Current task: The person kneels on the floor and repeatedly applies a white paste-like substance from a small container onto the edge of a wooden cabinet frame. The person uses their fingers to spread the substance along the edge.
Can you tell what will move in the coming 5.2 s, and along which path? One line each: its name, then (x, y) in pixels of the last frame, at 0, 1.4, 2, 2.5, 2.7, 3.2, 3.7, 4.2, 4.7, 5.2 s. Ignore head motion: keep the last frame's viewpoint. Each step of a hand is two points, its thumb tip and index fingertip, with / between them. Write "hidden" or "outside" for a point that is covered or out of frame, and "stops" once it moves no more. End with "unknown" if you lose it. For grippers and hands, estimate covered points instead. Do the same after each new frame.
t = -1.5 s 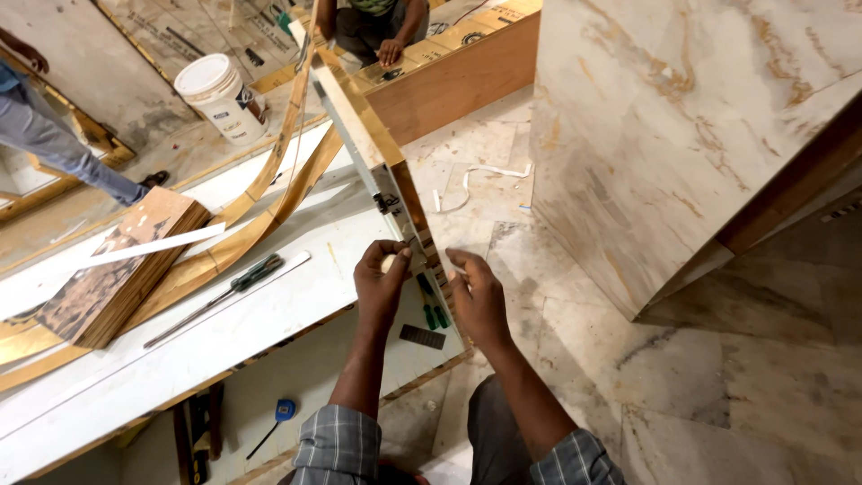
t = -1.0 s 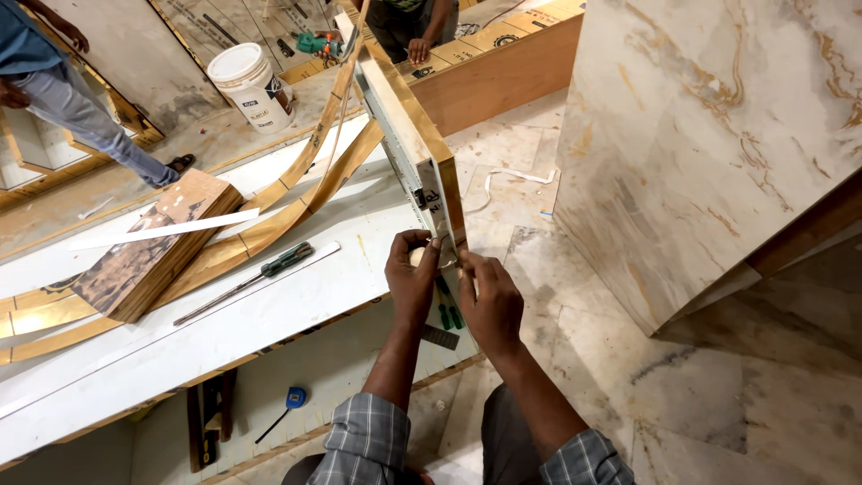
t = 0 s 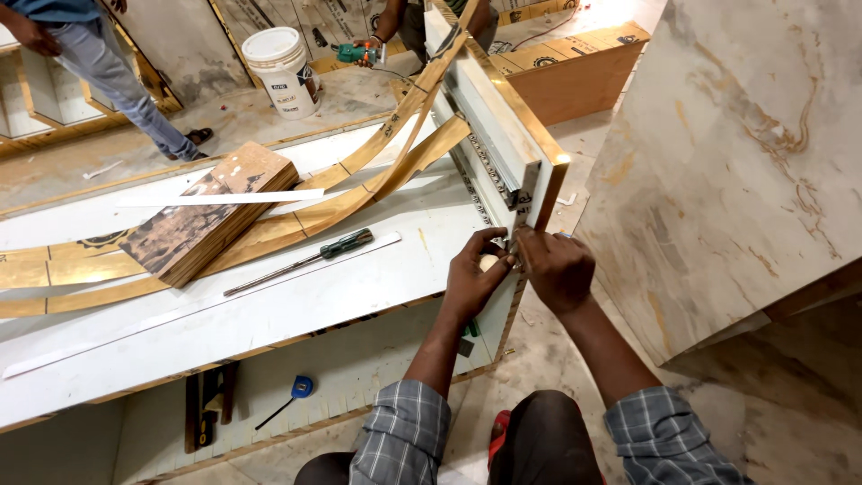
right hand: (521, 236)/(524, 231) (510, 247)/(529, 244) (530, 264)/(539, 261) (507, 240)/(525, 254) (518, 242)/(528, 256) (564, 250)/(566, 252) (526, 260)/(552, 237) (553, 233)/(543, 232) (546, 214)/(542, 209) (586, 197)/(575, 199)

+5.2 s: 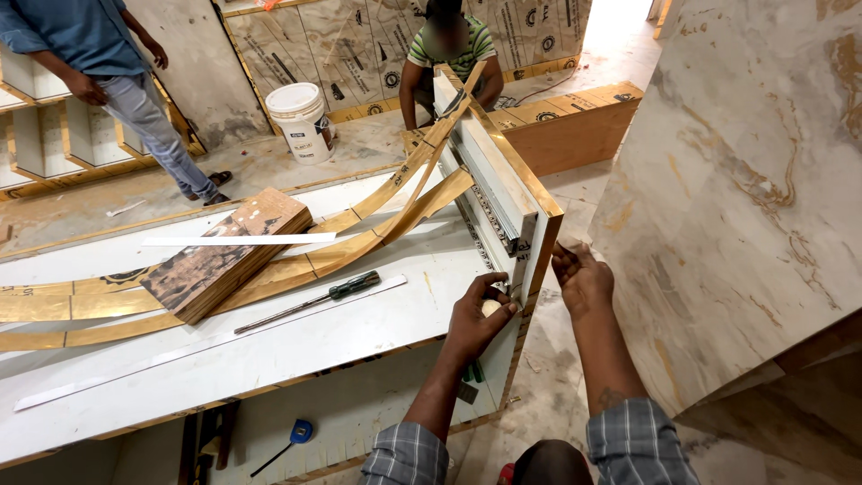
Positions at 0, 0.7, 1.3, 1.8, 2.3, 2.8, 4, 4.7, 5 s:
cream ball of wadded masking tape: (492, 309) (507, 364) (519, 384) (526, 395) (516, 384) (525, 377) (580, 385) (556, 377) (564, 386)
left hand: (513, 307)/(504, 276) (511, 359)/(508, 339) (544, 410)/(506, 327) (551, 425)/(523, 337) (531, 401)/(514, 355) (499, 366)/(511, 379) (561, 371)/(572, 363) (548, 378)/(548, 358) (544, 381)/(554, 366)
right hand: (584, 245)/(574, 247) (574, 341)/(560, 334) (550, 360)/(543, 348) (539, 375)/(532, 364) (533, 395)/(530, 371) (529, 400)/(535, 357) (584, 398)/(582, 361) (564, 396)/(568, 349) (576, 392)/(565, 350)

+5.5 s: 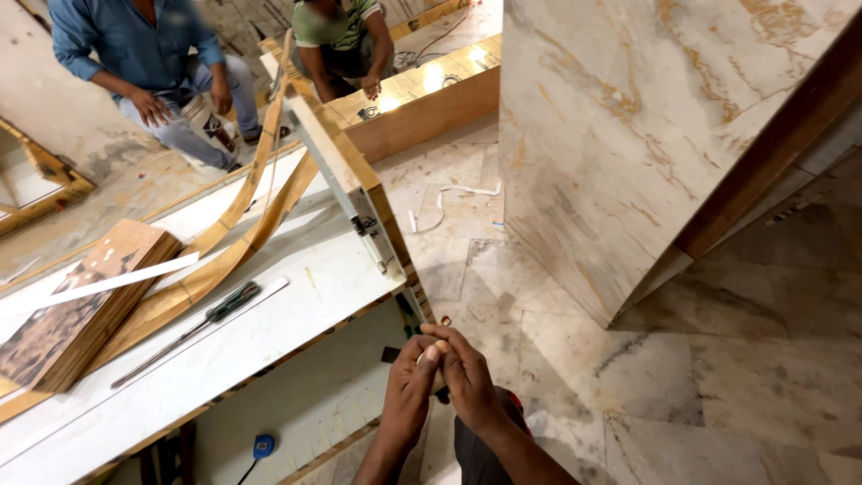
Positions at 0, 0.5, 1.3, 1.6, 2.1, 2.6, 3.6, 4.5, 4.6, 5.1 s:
cream ball of wadded masking tape: (431, 366) (412, 331) (386, 283) (385, 286) (383, 294) (384, 300) (414, 313) (415, 314) (418, 315) (417, 324)
long strip of masking tape: hidden hidden hidden hidden hidden hidden (432, 286) (432, 257) (439, 248) (439, 221)
left hand: (430, 347)/(445, 353) (415, 337)/(431, 347) (399, 270)/(390, 274) (400, 274)/(393, 278) (398, 284)/(392, 286) (401, 291)/(396, 292) (432, 306)/(426, 302) (432, 304)/(406, 274) (437, 306)/(411, 275) (436, 313)/(433, 309)
right hand: (444, 343)/(424, 330) (432, 348)/(416, 334) (421, 348)/(413, 336) (425, 345)/(418, 337) (430, 342)/(425, 331) (428, 285)/(420, 293) (431, 307)/(447, 285) (428, 253)/(432, 261) (435, 242)/(438, 252) (441, 214)/(443, 220)

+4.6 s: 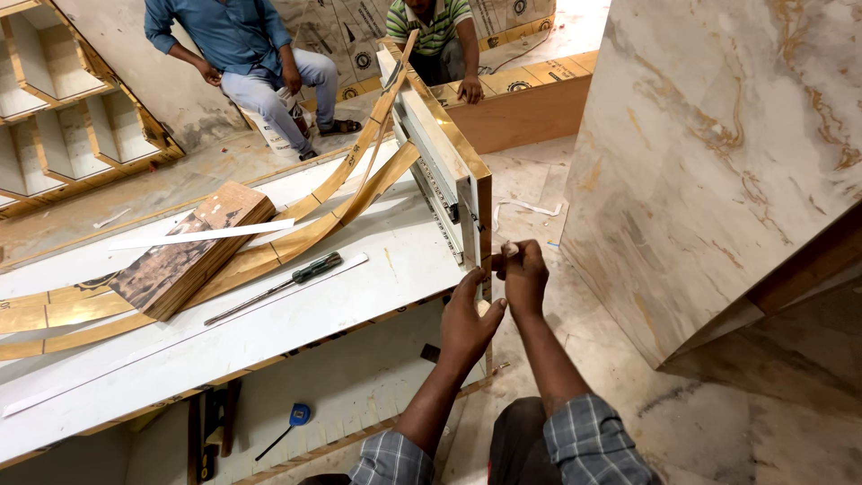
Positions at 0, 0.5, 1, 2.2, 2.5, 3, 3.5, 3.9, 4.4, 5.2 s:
cream ball of wadded masking tape: (482, 309) (482, 316) (473, 308) (471, 360) (430, 357) (464, 380) (480, 385) (455, 368) (432, 335) (427, 326)
long strip of masking tape: (508, 249) (512, 223) (534, 266) (503, 323) (505, 338) (488, 348) (487, 339) (490, 339) (480, 380) (462, 383)
left hand: (503, 303)/(480, 270) (504, 308)/(498, 304) (486, 314)/(480, 287) (475, 376)/(464, 336) (436, 371)/(410, 325) (467, 403)/(460, 331) (480, 404)/(472, 347) (454, 390)/(458, 351) (433, 353)/(426, 312) (427, 347)/(436, 333)
right hand: (506, 243)/(507, 253) (515, 216)/(516, 223) (552, 269)/(555, 255) (519, 325)/(531, 318) (519, 335)/(525, 328) (501, 346)/(498, 334) (500, 336)/(501, 325) (506, 335)/(506, 323) (488, 377)/(483, 359) (475, 402)/(476, 387)

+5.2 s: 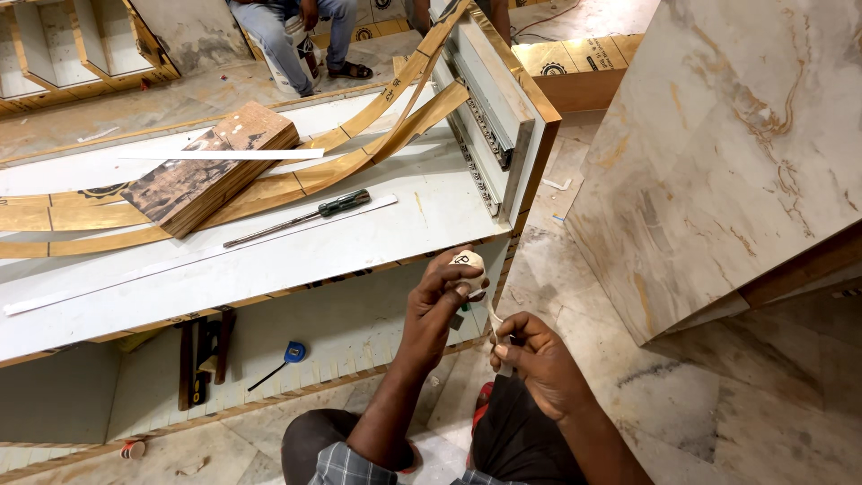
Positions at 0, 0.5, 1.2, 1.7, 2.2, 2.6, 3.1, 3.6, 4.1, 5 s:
cream ball of wadded masking tape: (467, 267) (468, 275) (500, 314) (506, 318) (497, 317) (495, 327) hidden hidden hidden hidden
long strip of masking tape: (494, 327) (492, 346) (522, 297) (521, 291) hidden hidden hidden hidden hidden hidden
left hand: (465, 288)/(477, 274) (480, 293)/(487, 285) (499, 317)/(509, 295) (504, 331)/(504, 303) (508, 329)/(497, 295) (494, 335)/(498, 304) (487, 292)/(487, 307) (487, 234)/(489, 228) (495, 232)/(493, 232) (486, 238)/(496, 228)
right hand: (502, 347)/(503, 334) (513, 375)/(489, 341) (526, 292)/(519, 285) (522, 293)/(511, 291) (513, 315)/(514, 306) (505, 332)/(506, 311) (505, 316)/(496, 309) (498, 268)/(512, 234) (500, 258)/(511, 220) (502, 257)/(506, 225)

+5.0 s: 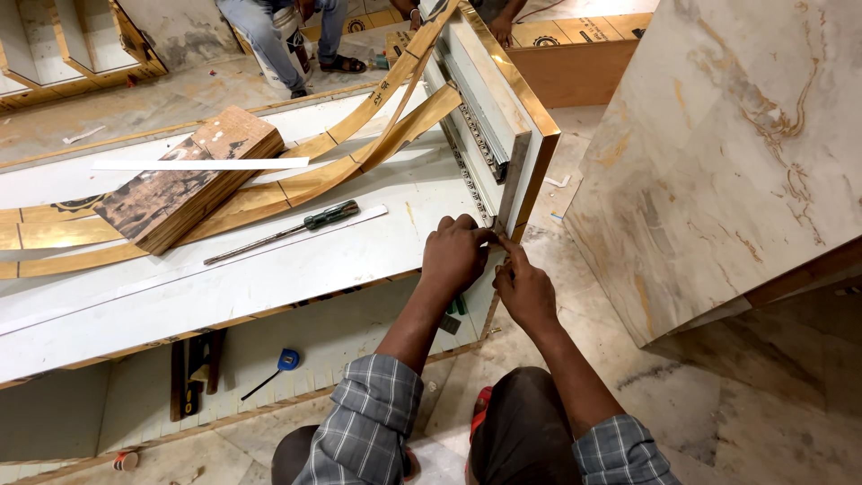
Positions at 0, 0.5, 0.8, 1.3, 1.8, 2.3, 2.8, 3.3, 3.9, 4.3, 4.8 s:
cream ball of wadded masking tape: hidden hidden hidden hidden hidden hidden hidden hidden hidden (414, 246) (467, 305)
left hand: (481, 251)/(492, 240) (483, 255)/(494, 237) (483, 255)/(496, 240) (481, 259)/(495, 248) (484, 258)/(488, 237) (491, 244)/(489, 240) (493, 242)/(488, 240) (460, 243)/(453, 226) (23, 197)/outside (434, 250)/(421, 240) (481, 297)/(483, 299)
right hand: (499, 271)/(503, 236) (495, 266)/(502, 235) (500, 260)/(499, 240) (505, 268)/(505, 249) (503, 250)/(511, 231) (504, 254)/(507, 233) (509, 241)/(499, 257) (506, 242)/(496, 250) (504, 235)/(500, 239) (504, 256)/(499, 263) (499, 265)/(494, 271)

